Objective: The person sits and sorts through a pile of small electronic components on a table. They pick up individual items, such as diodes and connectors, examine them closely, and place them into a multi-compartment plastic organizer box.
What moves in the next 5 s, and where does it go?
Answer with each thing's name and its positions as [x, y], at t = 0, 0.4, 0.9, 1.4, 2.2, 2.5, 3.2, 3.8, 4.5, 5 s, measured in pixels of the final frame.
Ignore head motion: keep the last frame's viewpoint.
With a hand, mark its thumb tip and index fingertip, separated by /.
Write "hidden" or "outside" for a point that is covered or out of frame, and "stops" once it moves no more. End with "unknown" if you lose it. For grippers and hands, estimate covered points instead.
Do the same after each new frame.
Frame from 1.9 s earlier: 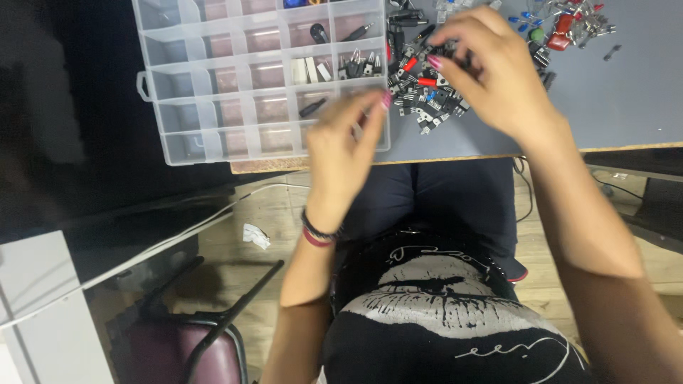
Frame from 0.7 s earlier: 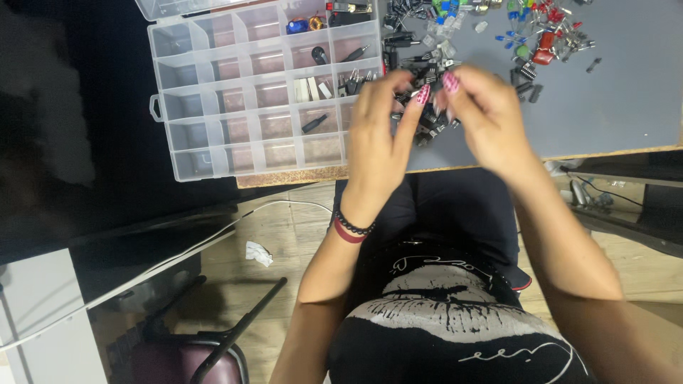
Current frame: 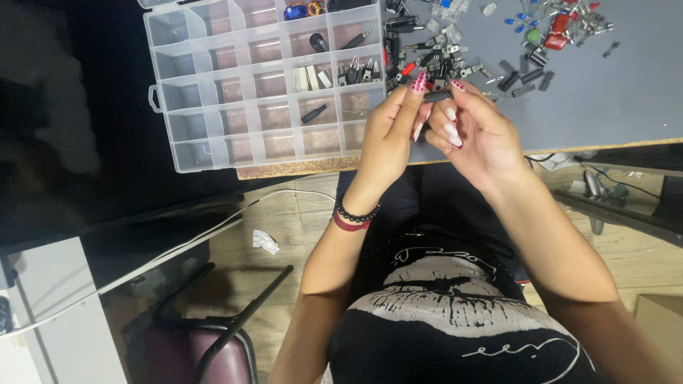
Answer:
black barrel plug connector: [437, 96] [436, 101] [435, 106] [438, 102] [439, 99] [444, 103] [443, 101] [452, 98] [448, 113] [440, 133]
left hand: [413, 88]/[429, 119] [424, 94]/[414, 111] [424, 104]/[439, 94] [438, 108]/[444, 88] [442, 107]/[440, 89] [440, 99]/[434, 91] [424, 84]/[422, 115] [448, 108]/[442, 100] [433, 115]/[444, 103] [424, 135]/[434, 121]
right hand: [457, 83]/[452, 109] [441, 90]/[437, 117] [445, 108]/[443, 111] [458, 97]/[447, 121] [457, 90]/[461, 79] [452, 98]/[455, 93] [464, 86]/[450, 102] [471, 90]/[462, 122] [455, 102]/[444, 125] [450, 121]/[441, 147]

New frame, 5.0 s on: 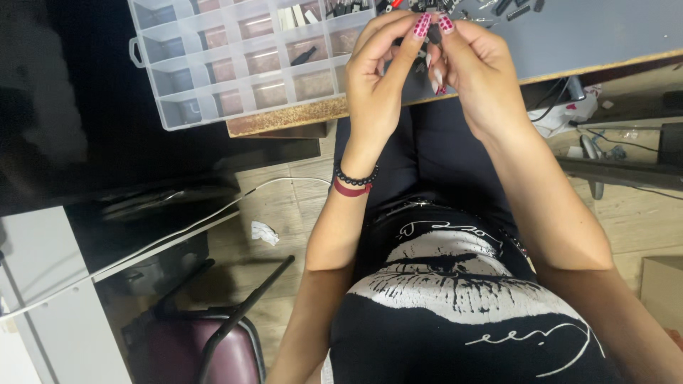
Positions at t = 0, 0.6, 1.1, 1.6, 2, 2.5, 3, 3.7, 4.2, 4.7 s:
black barrel plug connector: [433, 33] [413, 2] [421, 16] [420, 8] [428, 10] outside outside [299, 43] [304, 46] [309, 48]
left hand: [417, 35]/[426, 19] outside outside [398, 5]/[409, 12] outside/[411, 39] outside [410, 5]/outside [317, 19]/[305, 24] [392, 6]/[387, 6] [405, 19]/[406, 6]
right hand: [443, 24]/[435, 57] [436, 2]/[433, 0] [406, 29]/outside [422, 18]/outside outside/[442, 10] outside outside [427, 34]/[426, 32] outside outside

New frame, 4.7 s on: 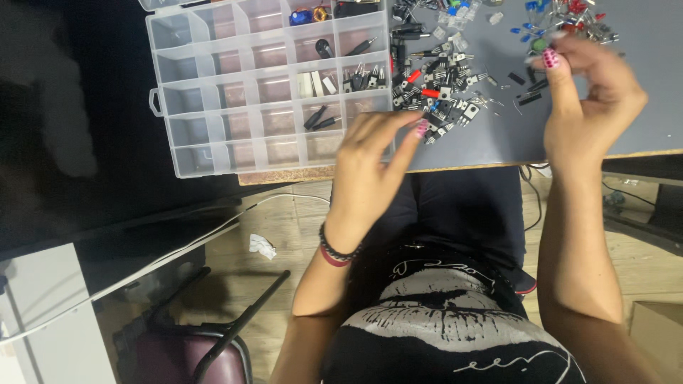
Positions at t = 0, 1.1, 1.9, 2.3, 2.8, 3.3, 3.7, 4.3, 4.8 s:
small black IC chip: [539, 62] [433, 111] [441, 112] [438, 110] [433, 114] [446, 114] [451, 120] [379, 95] [427, 97]
left hand: [418, 133]/[420, 117] [425, 127]/[421, 109] [429, 127]/[439, 110] [432, 124]/[428, 120] [415, 113]/[421, 133] [433, 123]/[440, 87] [441, 131]/[452, 105] [384, 108]/[377, 93] [427, 108]/[420, 96]
right hand: [550, 49]/[554, 41] [467, 104]/[462, 105] [449, 103]/[451, 100] [452, 100]/[452, 104] [432, 116]/[441, 101] [452, 113]/[451, 116] [461, 112]/[446, 112] [421, 125]/[445, 89] [426, 119]/[437, 92]

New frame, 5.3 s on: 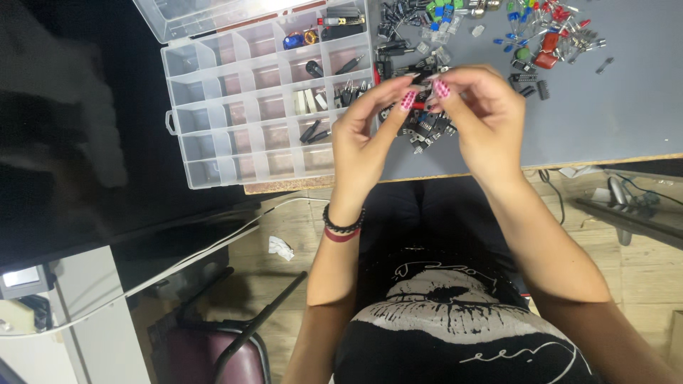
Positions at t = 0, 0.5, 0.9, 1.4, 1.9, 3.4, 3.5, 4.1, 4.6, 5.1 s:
small black IC chip: [420, 85] [402, 101] [379, 120] [354, 140] [332, 159] stops
diode with bent wire leads: hidden hidden hidden hidden [508, 110] [436, 122] [435, 125] [419, 96] [423, 114] [416, 121]
left hand: [408, 104]/[409, 78] [391, 113]/[394, 97] [301, 153]/[302, 148] [310, 147]/[310, 151] [456, 156]/[454, 157] [425, 117]/[438, 95] [427, 119]/[441, 98] [403, 108]/[412, 90] [411, 127]/[420, 107] [411, 130]/[408, 110]
right hand: [438, 89]/[439, 81] [413, 102]/[398, 105] [446, 107]/[440, 101] [499, 103]/[509, 96] [517, 108]/[525, 105] [434, 135]/[448, 113] [436, 140]/[445, 118] [467, 94]/[469, 91] [428, 113]/[420, 131] [422, 122]/[413, 129]

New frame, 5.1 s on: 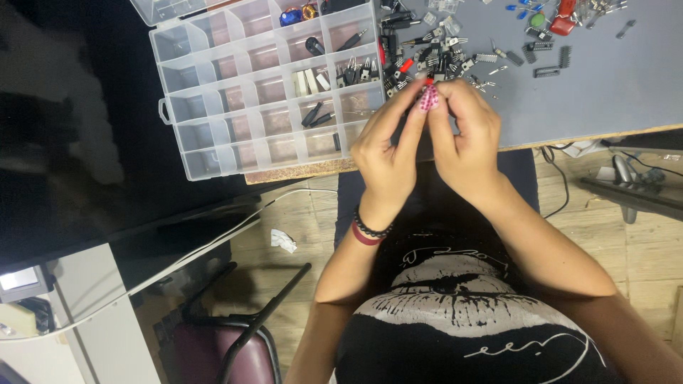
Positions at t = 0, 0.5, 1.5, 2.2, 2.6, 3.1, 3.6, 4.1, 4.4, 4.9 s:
diode with bent wire leads: [430, 93] [424, 101] [423, 117] [420, 113] [424, 115] [423, 113] [434, 117] [414, 118] [425, 123] [437, 119]
left hand: [425, 102]/[422, 80] [407, 102]/[422, 95] [415, 118]/[429, 130] [410, 121]/[426, 117] [410, 120]/[427, 119] [425, 126]/[439, 117] [438, 127]/[455, 122] [411, 117]/[423, 103] [421, 119]/[437, 107] [404, 107]/[436, 90]
right hand: [437, 94]/[426, 103] [439, 101]/[423, 128] [432, 111]/[425, 142] [443, 118]/[413, 127] [454, 115]/[435, 112] [445, 117]/[429, 120] [443, 117]/[445, 124] [457, 125]/[457, 105] [435, 124]/[439, 115] [462, 121]/[455, 118]

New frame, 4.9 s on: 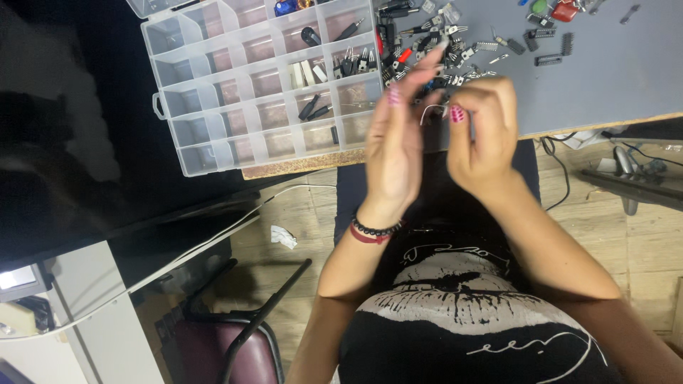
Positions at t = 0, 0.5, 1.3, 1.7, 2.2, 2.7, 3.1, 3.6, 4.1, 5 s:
diode with bent wire leads: [435, 107] [441, 100] [433, 98] [430, 97] [430, 110] [430, 110] [431, 116] [440, 117] [430, 124] [419, 126]
left hand: [401, 95]/[434, 76] [427, 101]/[430, 120] [423, 97]/[428, 109] [418, 99]/[416, 121] [423, 106]/[423, 130] [416, 105]/[427, 124] [420, 109]/[433, 130] [428, 140]/[428, 113] [428, 133]/[423, 115] [391, 132]/[428, 122]
right hand: [461, 108]/[454, 106] [453, 94]/[450, 96] [443, 88]/[442, 131] [467, 76]/[436, 114] [430, 118]/[428, 115] [458, 103]/[435, 118] [442, 105]/[433, 126] [450, 101]/[438, 122] [441, 116]/[424, 129] [439, 121]/[420, 137]

